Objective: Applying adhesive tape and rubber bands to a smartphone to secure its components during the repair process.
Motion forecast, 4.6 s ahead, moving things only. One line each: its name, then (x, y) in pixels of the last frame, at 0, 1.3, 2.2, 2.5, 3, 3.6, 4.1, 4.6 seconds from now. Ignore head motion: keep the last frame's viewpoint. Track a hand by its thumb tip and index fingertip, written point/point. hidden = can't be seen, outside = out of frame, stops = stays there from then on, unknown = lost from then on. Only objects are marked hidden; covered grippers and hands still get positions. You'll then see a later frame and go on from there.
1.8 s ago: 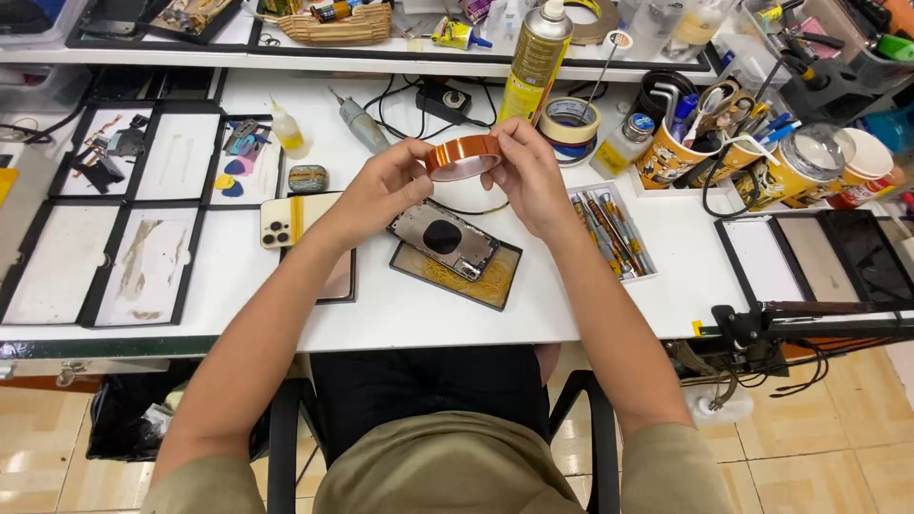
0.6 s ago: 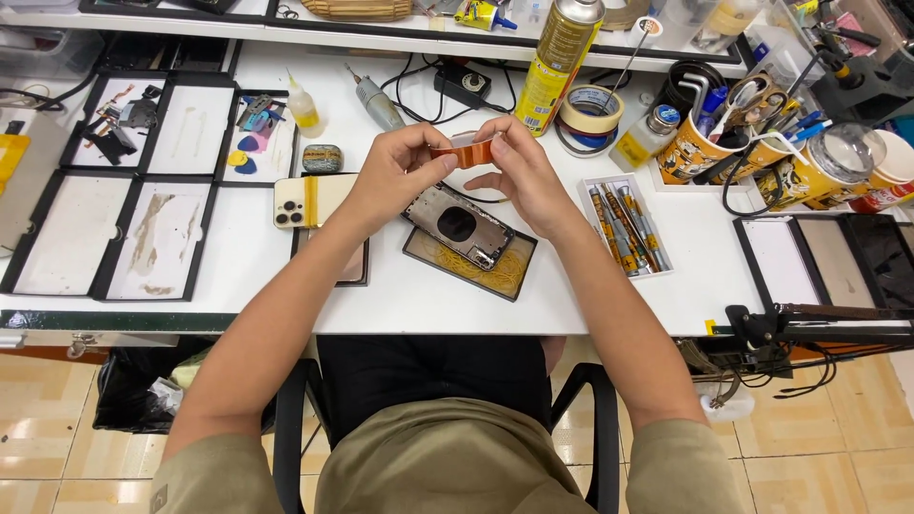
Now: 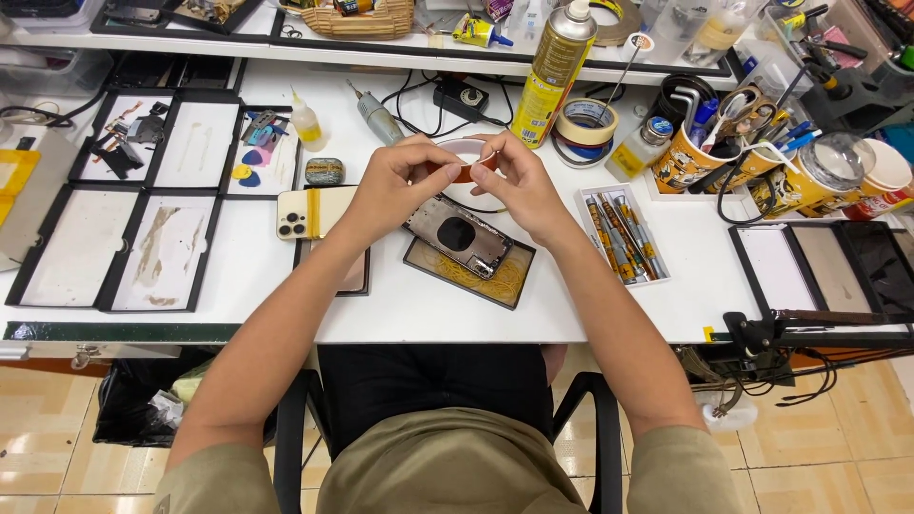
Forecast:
amber tape roll: (463, 160) (470, 159) (469, 177) (465, 180) (471, 176) (468, 181) (469, 185) (467, 189)
left hand: (457, 168)/(464, 162) (460, 160)/(468, 163) (447, 173)/(446, 167) (445, 160)/(440, 162) (452, 159)/(456, 146) (451, 165)/(465, 152) (450, 166)/(453, 157) (443, 162)/(449, 162)
right hand: (474, 166)/(483, 163) (472, 168)/(487, 162) (488, 151)/(485, 171) (488, 149)/(481, 181) (502, 137)/(485, 183) (496, 142)/(482, 188) (491, 144)/(482, 190) (487, 145)/(484, 195)

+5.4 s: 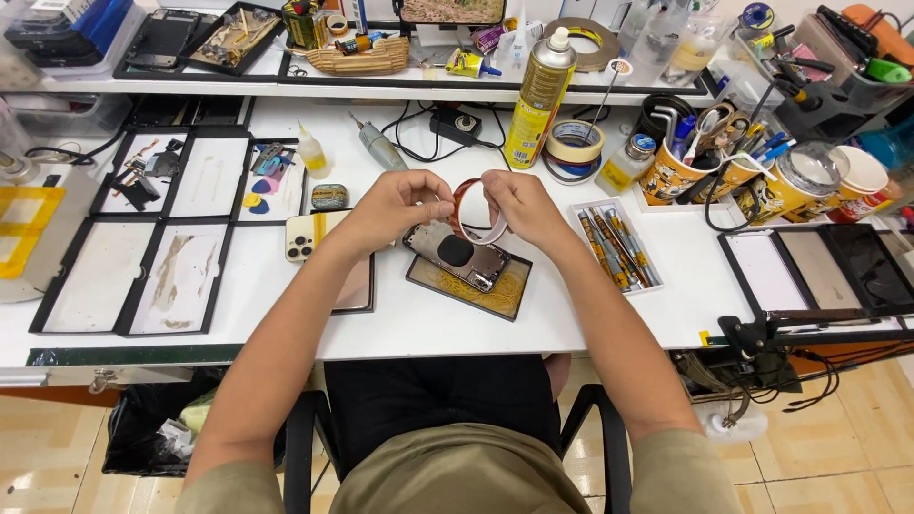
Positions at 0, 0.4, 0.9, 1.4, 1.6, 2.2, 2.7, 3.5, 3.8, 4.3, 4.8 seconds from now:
amber tape roll: (478, 211) (448, 194) (447, 193) (438, 194) (434, 196) (429, 196) (429, 191) (411, 183) (412, 185) (403, 189) (401, 193)
metal scissors: (720, 124) (720, 124) (720, 124) (720, 124) (720, 124) (744, 107) (852, 96) (476, 115) (477, 138) (487, 179) (469, 211)
left hand: (454, 209)/(454, 199) (422, 161)/(424, 165) (426, 159)/(421, 138) (398, 152)/(402, 154) (395, 151)/(395, 149) (407, 148)/(407, 143) (407, 146)/(406, 143) (381, 130)/(382, 132) (388, 137)/(389, 137) (392, 140)/(391, 138) (396, 145)/(399, 140)
right hand: (486, 168)/(496, 207) (473, 176)/(462, 206) (473, 176)/(462, 206) (463, 187)/(449, 214) (460, 191)/(436, 216) (738, 107)/(744, 90) (883, 114)/(877, 97) (492, 149)/(477, 134) (514, 155)/(472, 148) (485, 233)/(488, 184) (475, 235)/(471, 208)

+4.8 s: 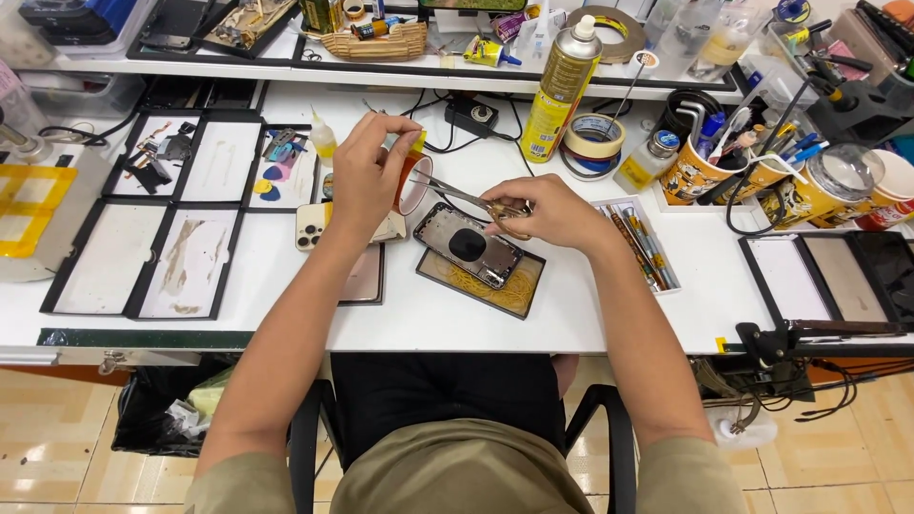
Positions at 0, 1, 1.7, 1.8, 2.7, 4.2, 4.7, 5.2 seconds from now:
amber tape roll: (414, 184) (418, 188) (419, 186) (422, 190) (440, 216) (618, 129) stops
metal scissors: (483, 204) (488, 194) (491, 188) (507, 157) (482, 171) (712, 44) (532, 204) (525, 202)
small yellow tape piece: hidden hidden hidden hidden (430, 155) (452, 157) (461, 179) (466, 191)
left hand: (411, 133)/(414, 129) (424, 144)/(429, 142) (429, 150)/(436, 148) (410, 137)/(418, 134) (417, 139)/(423, 137) (459, 170)/(451, 156) (460, 196)/(461, 171) (465, 205)/(470, 183)
right hand: (488, 230)/(484, 202) (496, 224)/(492, 191) (498, 212)/(491, 182) (511, 194)/(512, 163) (470, 204)/(482, 171) (691, 33)/(721, 25) (549, 236)/(550, 212) (538, 232)/(539, 206)

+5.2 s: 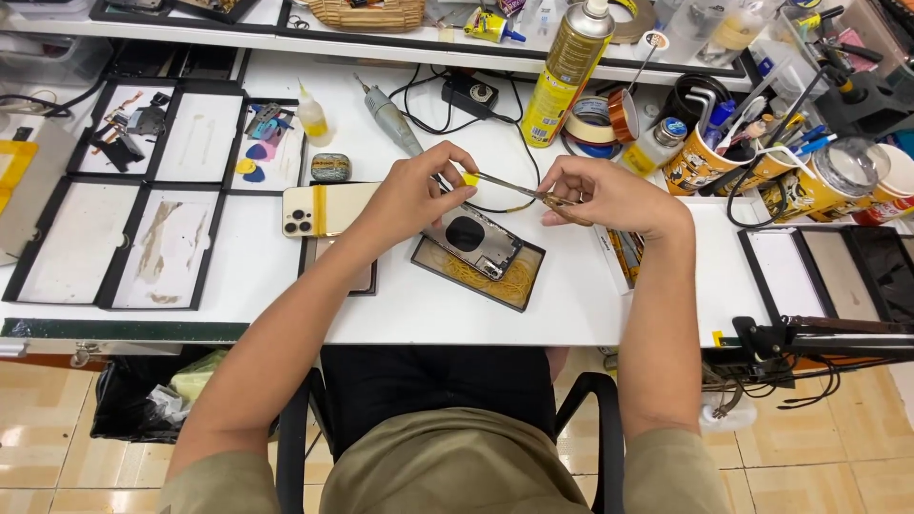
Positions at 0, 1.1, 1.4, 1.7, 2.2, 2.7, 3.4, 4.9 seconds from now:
metal scissors: (530, 191) (530, 192) (531, 188) (532, 190) (855, 138) (763, 85) (768, 116) (768, 116)
small yellow tape piece: (468, 178) (471, 181) (472, 182) (475, 178) (478, 165) (478, 168) (478, 183) (514, 144)
tiny yellow tape sliver: hidden hidden (478, 165) (478, 129) (475, 126) (473, 121) (481, 127) hidden
right hand: (542, 223)/(543, 196) (540, 219)/(542, 196) (542, 217)/(544, 195) (569, 211)/(548, 191) (866, 169)/(875, 142) (826, 101)/(794, 86) (486, 171)/(475, 154) (531, 149)/(530, 126)

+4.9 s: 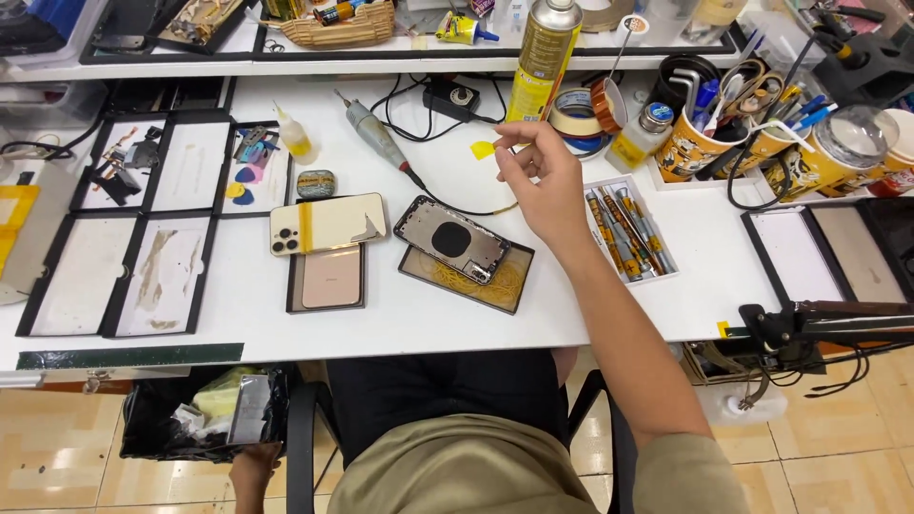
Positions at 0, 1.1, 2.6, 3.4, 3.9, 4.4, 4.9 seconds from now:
dark blue phone housing: (451, 238) (451, 238) (429, 140) (429, 148) (433, 150) (431, 150) (428, 156)
small yellow tape piece: (483, 148) (483, 154) (475, 95) (441, 180) (441, 179) (440, 180) (436, 185)
left hand: (275, 448)/(278, 465) (262, 444)/(264, 453) (419, 173)/(408, 146) (426, 182)/(419, 163) (429, 181)/(424, 163) (431, 180)/(422, 163) (437, 190)/(420, 167)
right hand: (500, 152)/(498, 129) (500, 157)/(498, 134) (438, 197)/(489, 106) (453, 172)/(479, 126) (448, 172)/(483, 125) (445, 177)/(475, 130) (442, 186)/(464, 126)

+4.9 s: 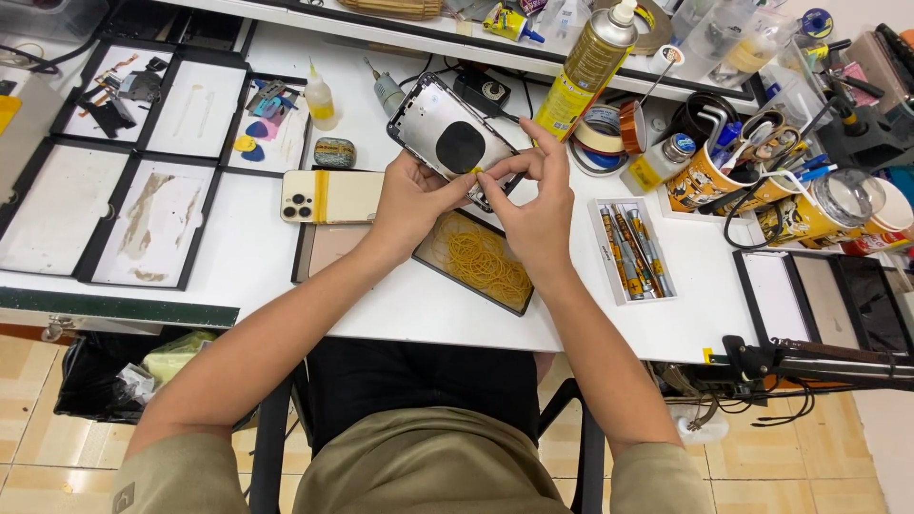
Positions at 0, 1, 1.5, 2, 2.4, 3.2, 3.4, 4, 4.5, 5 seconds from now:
dark blue phone housing: (456, 143) (469, 154) (471, 169) (490, 154) (487, 174) (493, 194) (495, 193) (454, 196) (497, 154) (562, 147)
small yellow tape piece: (476, 174) (486, 194) (496, 188) (506, 182) hidden hidden hidden hidden hidden hidden
left hand: (473, 179)/(459, 153) (478, 190)/(471, 164) (485, 202)/(461, 147) (411, 148)/(405, 66) (478, 188)/(486, 186) (500, 207)/(505, 192) (499, 209)/(503, 195) (458, 161)/(452, 145) (478, 84)/(480, 90) (480, 273)/(482, 254)
right hand: (483, 176)/(523, 119) (489, 183)/(501, 156) (488, 206)/(498, 148) (520, 170)/(517, 142) (549, 162)/(508, 162) (509, 172)/(499, 157) (511, 165)/(497, 157) (499, 206)/(491, 166) (527, 180)/(531, 138) (573, 145)/(586, 108)

